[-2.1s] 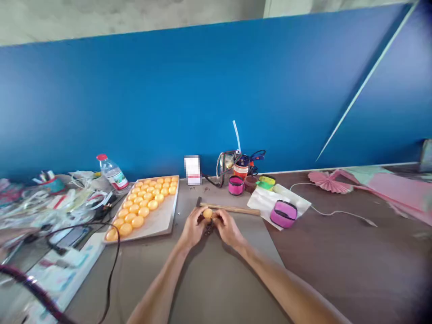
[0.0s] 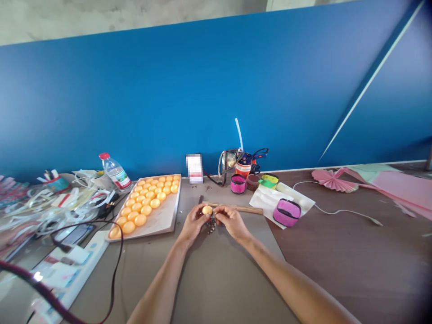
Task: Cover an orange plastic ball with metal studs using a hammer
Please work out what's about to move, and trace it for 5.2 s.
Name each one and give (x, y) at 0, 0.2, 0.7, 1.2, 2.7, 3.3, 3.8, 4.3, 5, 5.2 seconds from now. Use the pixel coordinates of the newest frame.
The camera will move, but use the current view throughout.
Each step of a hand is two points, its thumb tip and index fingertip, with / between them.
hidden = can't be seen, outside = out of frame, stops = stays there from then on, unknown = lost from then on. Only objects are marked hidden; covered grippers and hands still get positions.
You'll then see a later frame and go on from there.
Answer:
right hand: (216, 215)/(215, 213) (216, 215)/(217, 215) (217, 215)/(216, 218) (218, 216)/(219, 218) (218, 220)/(216, 223) (217, 213)/(218, 212) (217, 212)/(218, 212) (216, 216)/(215, 217) (217, 217)/(218, 218) (218, 217)/(218, 218)

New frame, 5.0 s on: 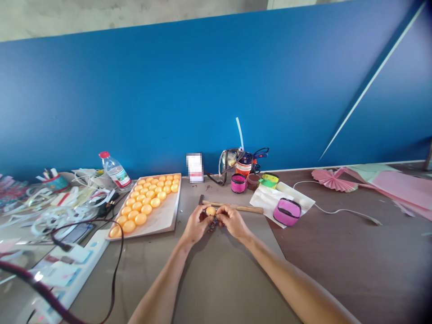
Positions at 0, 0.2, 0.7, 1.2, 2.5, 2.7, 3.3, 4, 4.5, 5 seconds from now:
orange plastic ball with studs: (211, 212) (211, 212) (207, 209) (206, 208) (210, 210) (211, 211) (213, 212) (202, 205) (198, 206) (193, 206)
left hand: (214, 217)/(212, 207) (213, 217)/(212, 207) (209, 213)/(209, 204) (206, 212)/(207, 202) (209, 215)/(210, 207) (210, 215)/(210, 206) (213, 216)/(212, 207) (199, 206)/(202, 201) (192, 202)/(201, 206) (186, 201)/(193, 207)
right hand: (218, 216)/(219, 217) (218, 216)/(219, 217) (220, 211)/(218, 212) (218, 221)/(217, 223) (216, 215)/(217, 216) (216, 215)/(217, 217) (218, 215)/(220, 216) (233, 210)/(230, 203) (233, 206)/(229, 203) (230, 208)/(225, 205)

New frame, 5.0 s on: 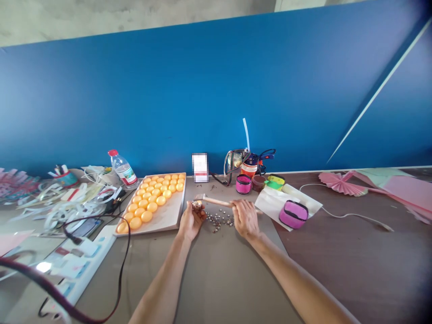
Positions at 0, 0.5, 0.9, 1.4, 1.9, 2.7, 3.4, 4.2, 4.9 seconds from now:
wooden-handled hammer: (231, 204) (229, 206) (229, 206) (229, 205) (230, 205) (226, 207) (224, 206) (223, 210) (223, 206)

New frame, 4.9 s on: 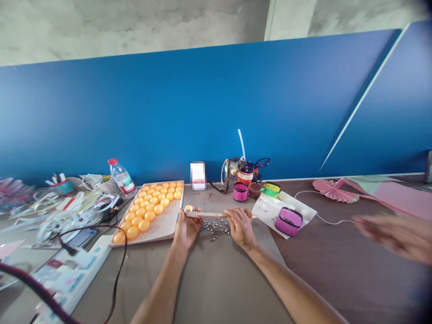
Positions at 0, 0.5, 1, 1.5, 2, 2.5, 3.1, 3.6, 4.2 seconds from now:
orange plastic ball with studs: (188, 210) (189, 210) (187, 210) (191, 209) (193, 210) (195, 211) stops
wooden-handled hammer: (220, 214) (222, 215) (231, 210) (234, 208) (236, 212) (236, 213) stops
left hand: (184, 208)/(191, 209) (183, 208)/(191, 209) (181, 208)/(190, 206) (187, 208)/(193, 208) (187, 208)/(195, 209) (190, 208)/(197, 210) stops
right hand: (230, 217)/(224, 213) (231, 216)/(225, 212) (236, 212)/(232, 209) (238, 211)/(235, 208) (238, 213)/(234, 211) (237, 215)/(234, 213) (238, 216)/(237, 212) (240, 216)/(238, 208) (274, 216)/(287, 202)

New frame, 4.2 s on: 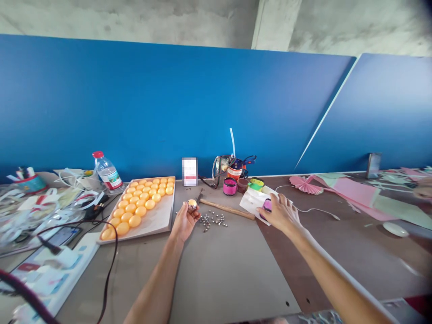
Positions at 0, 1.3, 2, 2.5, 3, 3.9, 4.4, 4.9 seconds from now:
purple container with black rim: (271, 207) (221, 234) (221, 234) (221, 234) (221, 234) (221, 234) (221, 234) (225, 224)
right hand: (259, 207)/(270, 195) (261, 208)/(258, 204) (258, 206)/(255, 207) (213, 209)/(209, 210) (251, 199)/(249, 201) (217, 205)/(213, 208) (237, 230)/(233, 213) (226, 234)/(226, 210)

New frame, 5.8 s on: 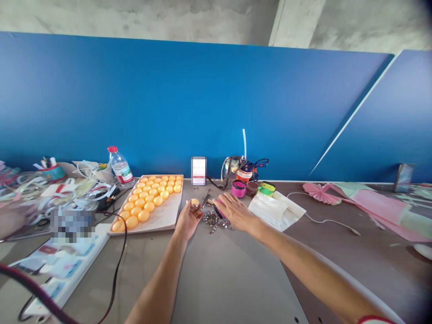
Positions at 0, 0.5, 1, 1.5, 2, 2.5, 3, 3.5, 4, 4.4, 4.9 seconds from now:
purple container with black rim: (221, 210) (230, 205) (246, 205) (252, 204) stops
right hand: (230, 213)/(212, 201) (232, 213)/(232, 195) (246, 208)/(252, 197) (251, 207)/(260, 197) (234, 215)/(228, 206) (229, 212)/(221, 208) (232, 213)/(227, 213) (226, 214)/(221, 213) (218, 215)/(216, 205) (219, 213)/(216, 203) (208, 241)/(213, 208)

